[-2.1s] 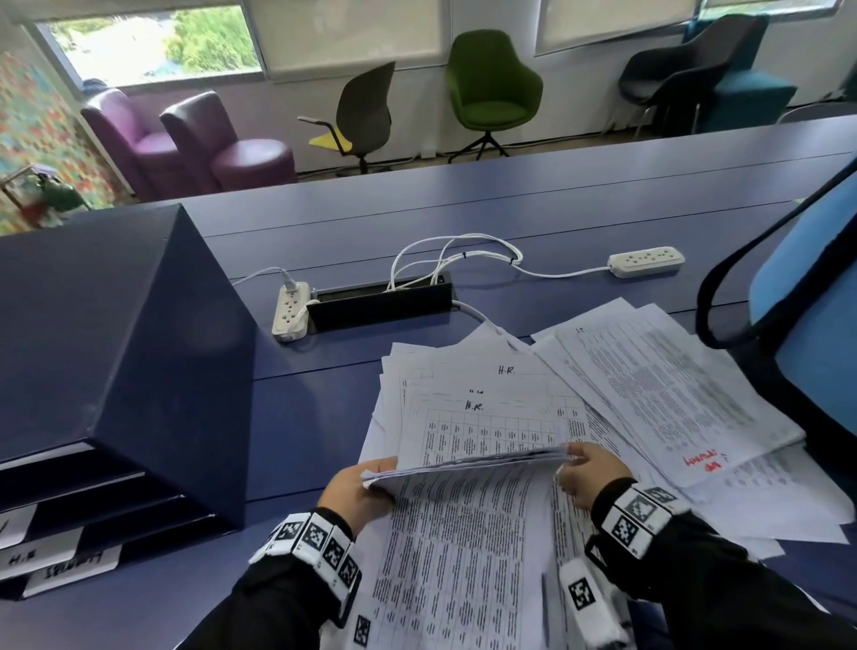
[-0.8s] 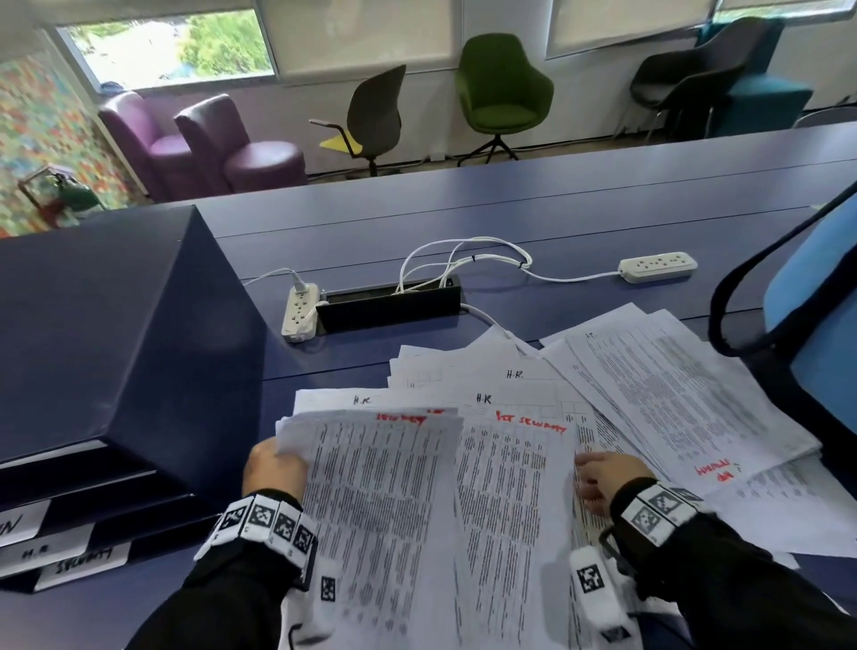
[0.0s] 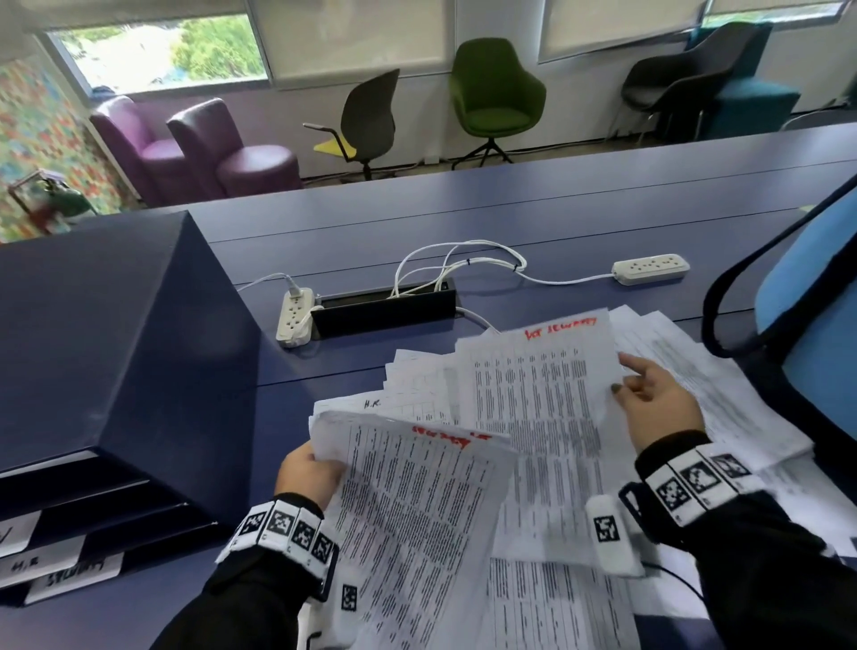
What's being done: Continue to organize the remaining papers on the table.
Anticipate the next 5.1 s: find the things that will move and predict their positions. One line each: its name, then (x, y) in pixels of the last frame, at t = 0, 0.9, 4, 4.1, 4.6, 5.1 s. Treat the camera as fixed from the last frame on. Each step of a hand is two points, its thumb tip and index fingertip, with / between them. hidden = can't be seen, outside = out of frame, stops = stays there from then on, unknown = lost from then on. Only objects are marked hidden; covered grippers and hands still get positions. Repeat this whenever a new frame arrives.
stack of printed papers with red headings: (408, 529) (476, 498) (461, 485) (463, 489) (460, 519) (462, 543)
printed sheet with red ICT Security heading: (546, 436) (499, 354) hidden hidden hidden hidden
bunch of printed sheets with red Security note: (716, 389) (716, 389) (645, 372) (649, 370) (546, 424) (574, 423)
left hand: (337, 475)/(345, 470) (379, 443)/(394, 421) (382, 524)/(385, 501) (381, 521)/(381, 502) (368, 513)/(367, 507) (377, 512)/(376, 513)
right hand: (614, 381)/(616, 353) (561, 395)/(559, 378) (685, 435)/(676, 434) (669, 428)/(677, 437) (649, 444)/(635, 439) (661, 394)/(664, 392)

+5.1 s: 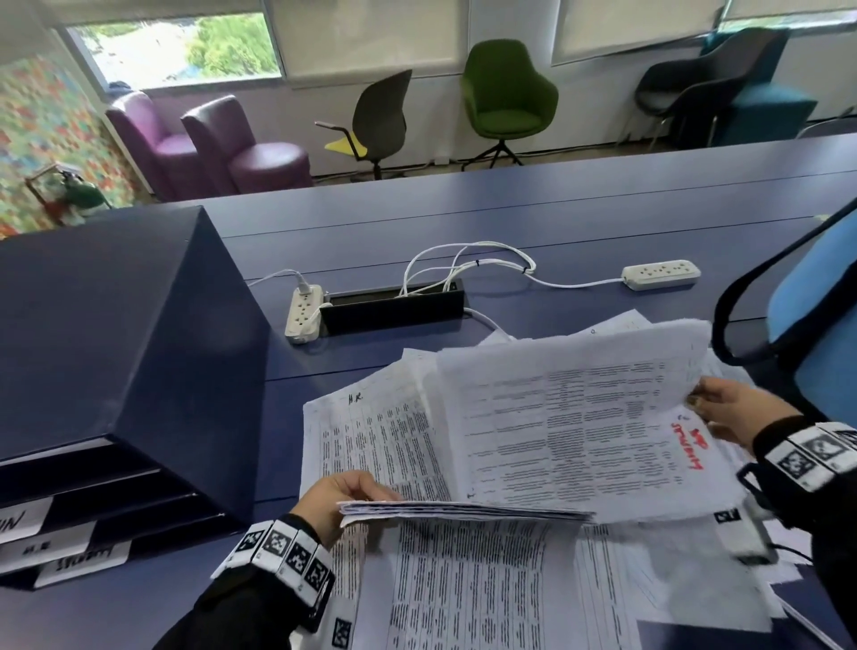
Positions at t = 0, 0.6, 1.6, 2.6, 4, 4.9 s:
stack of printed papers with red headings: (466, 543) (487, 547) (489, 518) (463, 527) (505, 431) (551, 459)
bunch of printed sheets with red Security note: (583, 426) (553, 442) (539, 387) (578, 474) (476, 534) (421, 521)
left hand: (381, 509)/(382, 510) (410, 502)/(401, 498) (430, 447)/(437, 433) (400, 438)/(406, 439) (401, 405)/(364, 349) (377, 480)/(337, 457)
right hand: (670, 401)/(672, 399) (654, 413)/(639, 413) (594, 400)/(577, 394) (631, 487)/(640, 462) (583, 385)/(540, 366) (622, 441)/(621, 428)

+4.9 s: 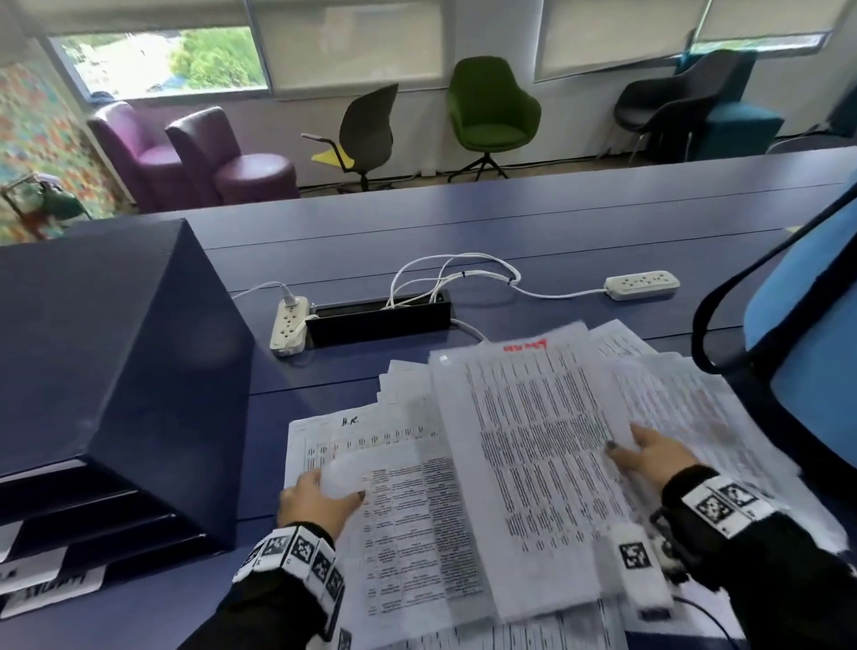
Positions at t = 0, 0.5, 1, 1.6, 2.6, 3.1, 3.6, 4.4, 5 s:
stack of printed papers with red headings: (538, 469) (587, 472) (595, 482) (594, 481) (623, 443) (584, 505) (590, 512) (557, 515) (552, 516)
bunch of printed sheets with red Security note: (408, 536) (405, 506) (403, 505) (422, 536) (429, 500) (460, 520) (472, 518) (446, 520) (447, 536)
pile of printed papers marked H.R.: (408, 389) (408, 389) (408, 389) (408, 389) (408, 389) (408, 389) (408, 389) (428, 418) (437, 411)
left hand: (364, 495)/(323, 471) (312, 501)/(294, 480) (334, 480)/(306, 456) (340, 503)/(338, 517) (352, 486)/(352, 473) (428, 504)/(434, 480) (459, 483)/(462, 468) (443, 494)/(435, 481) (436, 478)/(432, 457)
right hand: (607, 450)/(606, 437) (653, 471)/(654, 461) (656, 482)/(664, 486) (658, 485)/(665, 490) (684, 457)/(670, 455) (633, 500)/(639, 487) (633, 514)/(644, 495) (610, 514)/(607, 484) (616, 518)/(612, 490)

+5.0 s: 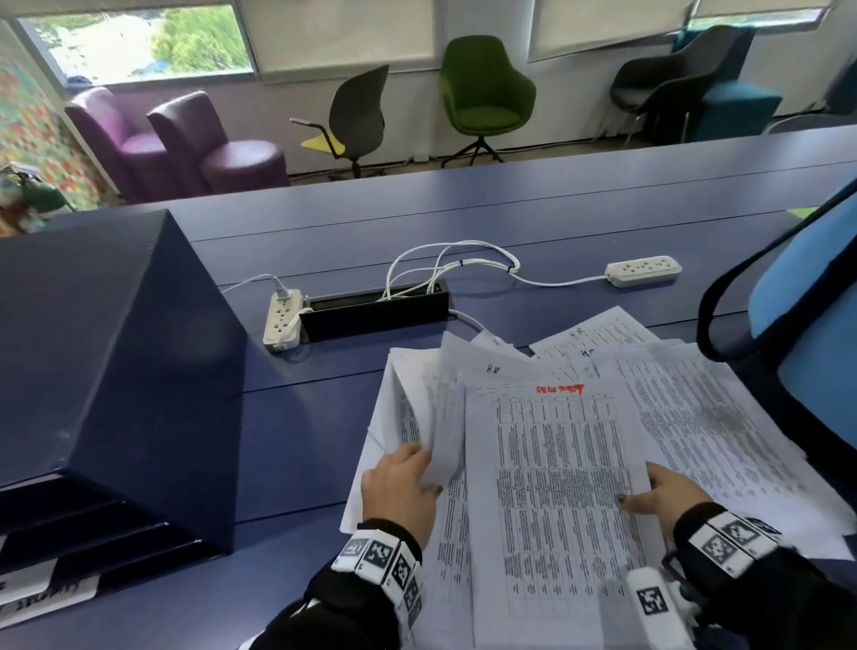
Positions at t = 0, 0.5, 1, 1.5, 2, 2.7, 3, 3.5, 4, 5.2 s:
stack of printed papers with red headings: (556, 509) (579, 511) (568, 510) (566, 509) (561, 517) (549, 512) (536, 514) (536, 510) (535, 510) (635, 462)
bunch of printed sheets with red Security note: (451, 536) (462, 519) (450, 522) (451, 531) hidden hidden hidden hidden hidden hidden
pile of printed papers marked H.R.: (442, 415) (438, 419) (430, 422) (439, 424) (492, 425) (483, 371) (474, 394) (477, 388) (462, 386) hidden
printed sheet marked ADMIN in black: hidden hidden hidden hidden (398, 410) (398, 410) (398, 410) (397, 407) (392, 388) (459, 479)
left hand: (438, 476)/(434, 454) (441, 486)/(393, 434) (440, 488)/(394, 457) (432, 489)/(425, 461) (419, 535)/(439, 519) (427, 441)/(440, 472) (413, 470)/(396, 449) (428, 465)/(406, 454) (349, 387)/(350, 402) (457, 559)/(464, 553)
right hand: (621, 510)/(616, 482) (628, 488)/(636, 482) (618, 496)/(620, 476) (609, 483)/(614, 475) (603, 477)/(598, 458) (595, 470)/(595, 464) (596, 478)/(594, 469) (599, 484)/(596, 473) (593, 479)/(594, 466) (693, 418)/(687, 417)

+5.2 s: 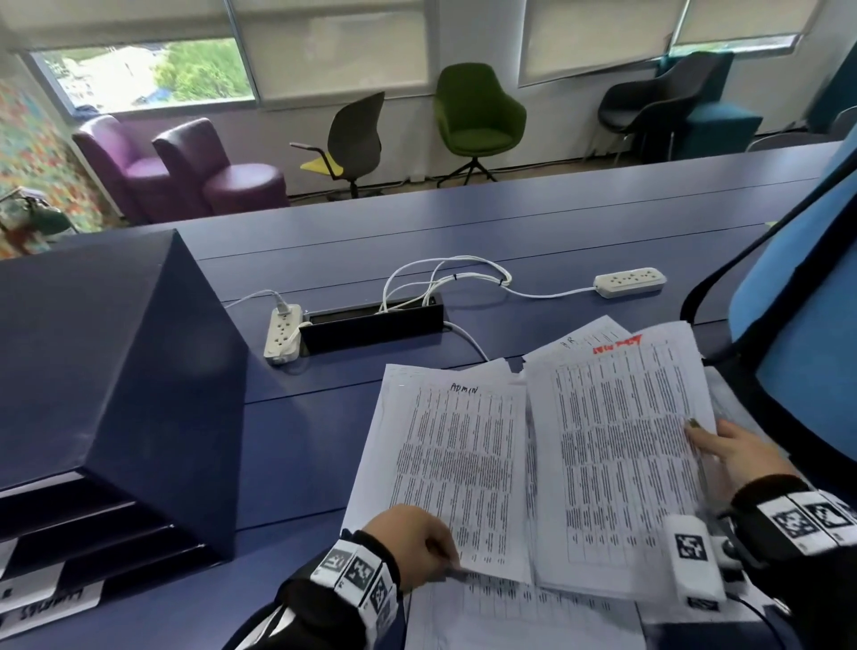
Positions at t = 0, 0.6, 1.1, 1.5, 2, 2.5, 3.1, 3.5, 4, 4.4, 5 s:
stack of printed papers with red headings: (623, 462) (523, 489) (455, 514) (450, 520) (439, 521) (446, 518) (429, 510) (415, 483) (376, 517) (385, 474) (433, 523)
pile of printed papers marked H.R.: hidden hidden (509, 405) (509, 405) (509, 405) (509, 405) (509, 405) (555, 454) (537, 492) (535, 485) (527, 482)
printed sheet marked ADMIN in black: (449, 469) (297, 478) stops
loose printed sheets marked H.R.: (695, 425) (695, 425) (696, 435) (691, 435) (691, 435) (695, 433) (688, 433) (705, 439) (705, 439) (705, 439) (695, 437)
left hand: (453, 559)/(459, 554) (473, 477)/(447, 435) (389, 504)/(375, 489) (380, 500)/(371, 473) (369, 504)/(349, 483) (376, 503)/(365, 489) (359, 494)/(343, 462) (343, 478)/(339, 444) (299, 495)/(295, 474) (309, 464)/(305, 437) (359, 508)/(343, 493)
right hand: (675, 418)/(670, 418) (582, 455)/(581, 441) (595, 505)/(626, 457) (522, 508)/(545, 464) (554, 521)/(588, 451) (583, 484)/(615, 443) (627, 457)/(630, 476) (534, 480)/(538, 510) (603, 480)/(610, 451) (598, 504)/(599, 474) (635, 501)/(684, 477)

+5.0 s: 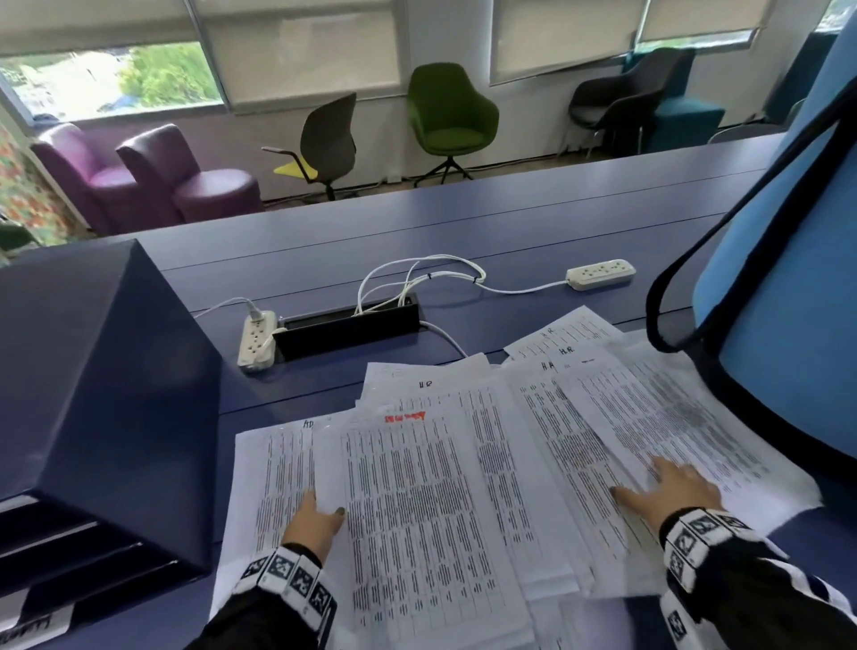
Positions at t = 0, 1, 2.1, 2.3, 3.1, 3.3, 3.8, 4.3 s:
loose printed sheets marked H.R.: (663, 422) (622, 430) (640, 411) (645, 395) (615, 430) (622, 429) (624, 440) (604, 399)
right hand: (609, 488)/(656, 462) (567, 518)/(611, 449) (645, 465)/(646, 476) (665, 457)/(665, 462) (559, 484)/(579, 456) (640, 440)/(654, 450) (693, 464)/(775, 466) (688, 441)/(725, 479)

